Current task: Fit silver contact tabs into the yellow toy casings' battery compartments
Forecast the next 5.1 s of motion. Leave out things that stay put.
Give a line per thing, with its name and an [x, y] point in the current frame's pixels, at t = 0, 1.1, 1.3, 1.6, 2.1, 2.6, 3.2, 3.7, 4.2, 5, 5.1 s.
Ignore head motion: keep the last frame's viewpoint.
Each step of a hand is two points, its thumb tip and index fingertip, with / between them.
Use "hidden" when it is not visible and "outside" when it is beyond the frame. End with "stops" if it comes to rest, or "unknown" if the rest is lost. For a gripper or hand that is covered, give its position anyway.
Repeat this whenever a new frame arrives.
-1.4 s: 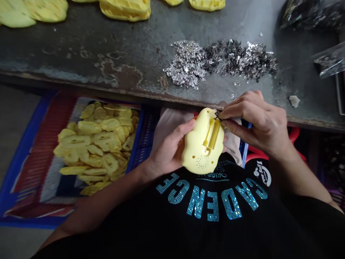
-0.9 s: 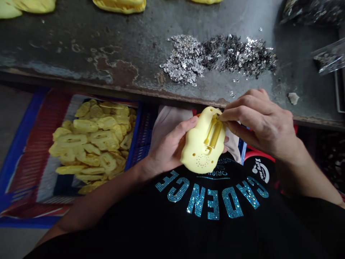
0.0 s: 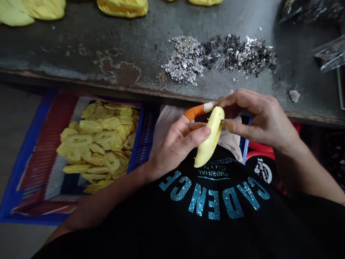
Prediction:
yellow toy casing: [210, 137] [196, 130] [161, 93] [168, 105] [182, 112] [191, 123] [196, 136] [200, 138] [210, 134] [225, 122] [227, 122]
silver contact tab: hidden hidden hidden hidden [218, 89] [212, 108] [207, 123] [208, 127] hidden hidden hidden
right hand: [219, 123]/[215, 114] [195, 115]/[191, 118] [224, 74]/[221, 72] [222, 86]/[218, 87] [218, 89]/[219, 88] [213, 111]/[210, 110] [212, 131]/[206, 127] [215, 135]/[205, 131] [212, 131]/[207, 106] [219, 127]/[232, 91] [222, 127]/[238, 93]

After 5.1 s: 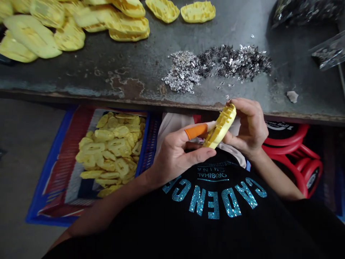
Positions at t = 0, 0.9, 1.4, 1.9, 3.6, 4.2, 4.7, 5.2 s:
yellow toy casing: [221, 127] [222, 126] [209, 121] [204, 124] [206, 130] [211, 134] [210, 142] [211, 143]
left hand: [213, 153]/[213, 125] [224, 150]/[217, 118] [211, 139]/[205, 106] [211, 139]/[201, 104] [198, 140]/[199, 111] [198, 140]/[198, 123] [207, 153]/[202, 139] [207, 155]/[204, 141]
right hand: [218, 132]/[228, 99] [222, 148]/[235, 108] [211, 131]/[218, 111] [208, 129]/[212, 117] [212, 133]/[212, 116] [217, 138]/[219, 120] [203, 150]/[201, 129] [204, 149]/[203, 133]

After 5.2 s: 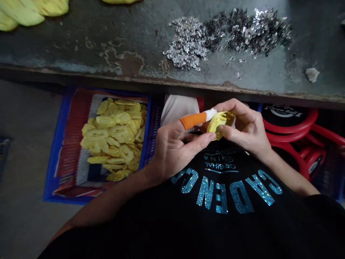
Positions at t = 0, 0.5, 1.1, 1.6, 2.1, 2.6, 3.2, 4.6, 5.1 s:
yellow toy casing: [220, 123] [220, 122] [218, 122] [217, 122] [215, 123] [211, 114] [173, 112] hidden hidden
left hand: [215, 135]/[214, 120] [217, 136]/[215, 118] [216, 135]/[215, 121] [216, 135]/[214, 124] [215, 135]/[211, 122] [189, 115]/[185, 89] [168, 104]/[183, 93] unknown
right hand: [213, 130]/[211, 114] [214, 129]/[211, 116] [213, 129]/[210, 114] [213, 130]/[209, 114] [209, 131]/[206, 118] [225, 130]/[222, 98] [238, 69]/[235, 69] [201, 95]/[205, 94] [201, 98]/[205, 95]

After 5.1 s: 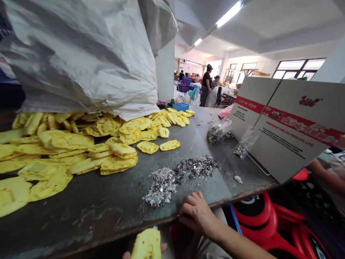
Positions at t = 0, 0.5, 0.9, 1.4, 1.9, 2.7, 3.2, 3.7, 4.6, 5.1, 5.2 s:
yellow toy casing: hidden outside outside outside outside outside [190, 252] [211, 244] [186, 236] outside outside
silver contact tab: hidden hidden [192, 235] [190, 247] [191, 249] [191, 249] hidden hidden hidden hidden hidden
right hand: [177, 221]/[181, 216] [179, 225]/[183, 227] [195, 233]/[192, 230] [191, 246]/[190, 249] [191, 252]/[192, 252] [196, 243]/[195, 252] outside/[183, 234] outside/[214, 220] [184, 242]/[187, 215] [170, 153]/[164, 144] [168, 153]/[163, 147]

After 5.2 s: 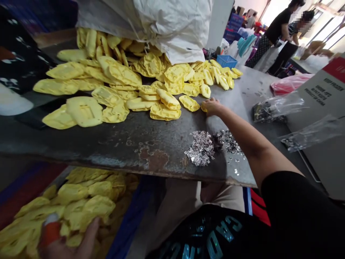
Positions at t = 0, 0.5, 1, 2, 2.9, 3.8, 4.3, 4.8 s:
yellow toy casing: [205, 107] [216, 210] [217, 218] [222, 233] [224, 234] [219, 202] [217, 207] [203, 212]
silver contact tab: hidden hidden [235, 167] [232, 206] [234, 210] hidden hidden hidden
right hand: [206, 115]/[200, 106] [216, 224]/[201, 207] [240, 170]/[237, 168] [236, 213]/[233, 211] [241, 216]/[235, 215] [222, 197]/[225, 190] [225, 198]/[228, 185] [215, 215]/[210, 206]

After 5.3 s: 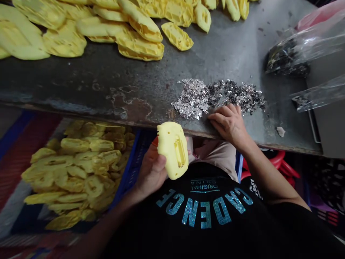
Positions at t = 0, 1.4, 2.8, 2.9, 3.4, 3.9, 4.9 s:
yellow toy casing: [173, 150] [186, 156] [213, 176] [214, 177] [215, 177] [211, 172] [211, 170]
silver contact tab: hidden [214, 135] [219, 167] [221, 168] [219, 166] [219, 163] hidden
left hand: [163, 153]/[173, 134] [174, 154]/[191, 142] [210, 174]/[213, 151] [211, 174]/[214, 152] [210, 172]/[217, 150] [204, 167]/[217, 150] [216, 185]/[212, 161]
right hand: [210, 118]/[207, 118] [219, 136]/[217, 136] [221, 168]/[225, 171] [222, 169]/[226, 172] [220, 166]/[223, 170] [222, 168]/[217, 166] [213, 165]/[214, 148]

